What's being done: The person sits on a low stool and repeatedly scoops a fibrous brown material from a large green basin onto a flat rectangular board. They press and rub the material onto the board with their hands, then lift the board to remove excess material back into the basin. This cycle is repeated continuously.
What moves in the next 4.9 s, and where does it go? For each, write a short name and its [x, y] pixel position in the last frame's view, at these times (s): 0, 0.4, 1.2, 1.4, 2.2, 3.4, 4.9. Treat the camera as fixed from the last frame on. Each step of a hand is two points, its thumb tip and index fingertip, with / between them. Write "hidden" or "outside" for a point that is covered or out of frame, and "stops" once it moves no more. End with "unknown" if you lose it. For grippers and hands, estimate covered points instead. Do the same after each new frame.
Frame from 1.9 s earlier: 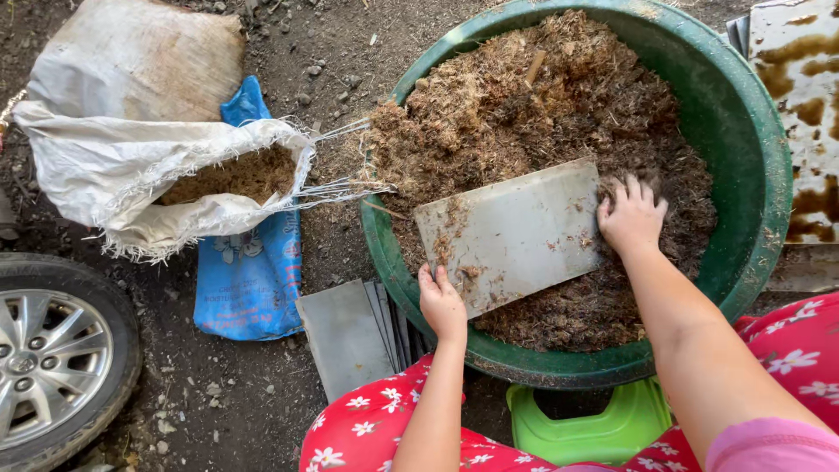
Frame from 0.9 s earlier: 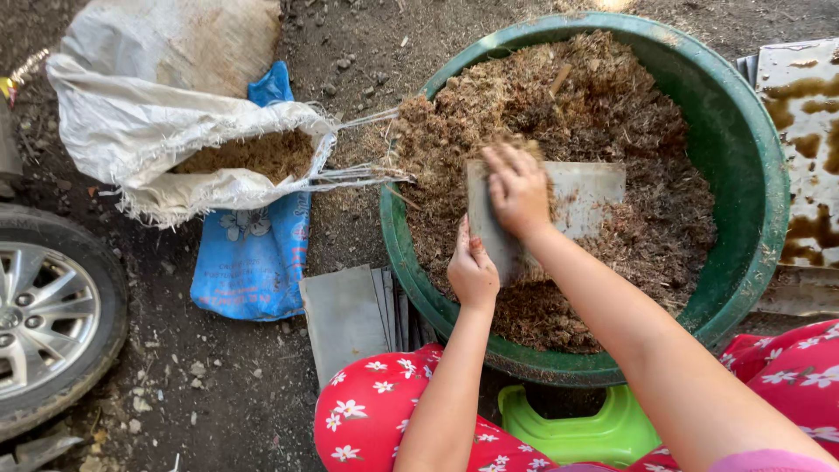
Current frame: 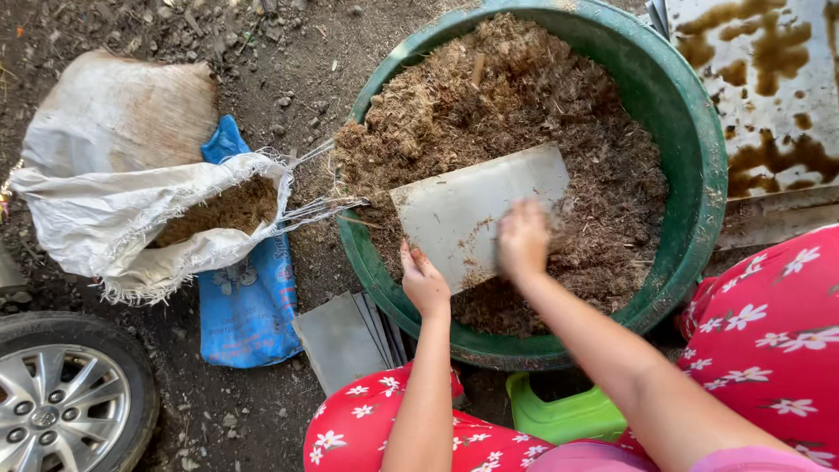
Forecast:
flat rectangular grey metal sheet: [480, 216] [479, 212] [454, 196] [405, 221] [463, 230] [477, 241] [482, 232]
handful of brown fibrous material: hidden hidden hidden hidden [517, 188] [427, 192] hidden
left hand: [415, 246]/[403, 239] [415, 239]/[403, 237] [354, 205]/[362, 194] [324, 216]/[327, 198] [387, 248]/[385, 241] [420, 252]/[411, 248] [428, 249]/[414, 241]
right hand: [505, 216]/[517, 201] [509, 220]/[504, 201] [531, 255]/[548, 207] [529, 262]/[528, 213] [505, 204]/[502, 175] [433, 209]/[422, 194] [538, 182]/[535, 166]

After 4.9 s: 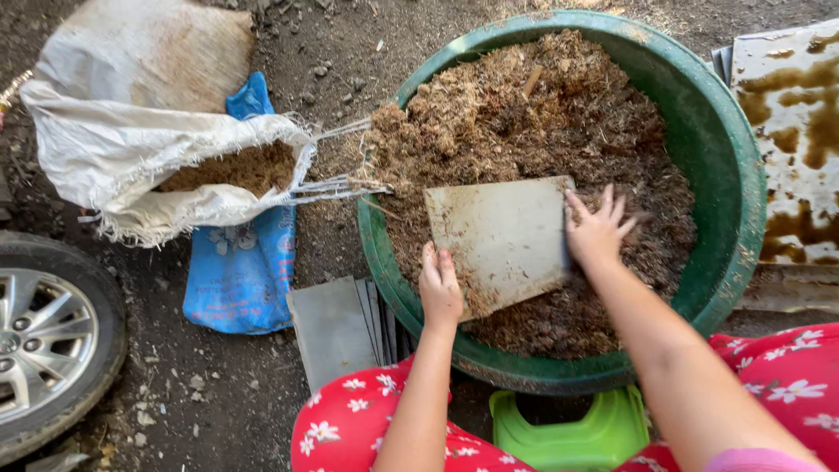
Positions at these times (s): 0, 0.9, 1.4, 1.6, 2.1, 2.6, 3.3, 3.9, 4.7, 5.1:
flat rectangular grey metal sheet: [502, 244] [507, 234] [498, 222] [509, 225] [513, 227] [517, 226] [503, 228] [502, 227] [503, 227] [502, 236]
handful of brown fibrous material: hidden [604, 187] [502, 203] [466, 170] [463, 161] [460, 183] [521, 230] [492, 274] [483, 280] [500, 259]
left hand: [446, 250]/[431, 239] [432, 238]/[446, 228] [447, 218]/[453, 204] [451, 218]/[456, 207] [448, 221]/[458, 209] [456, 228]/[457, 219] [445, 228]/[454, 213] [449, 226]/[452, 213] [449, 223]/[453, 211] [441, 235]/[430, 226]
right hand: [564, 205]/[563, 189] [594, 195]/[604, 172] [501, 190]/[511, 174] [463, 178]/[464, 166] [451, 163]/[457, 157] [450, 173]/[466, 168] [505, 238]/[507, 231] [492, 295]/[487, 284] [482, 292]/[481, 283] [590, 247]/[593, 231]

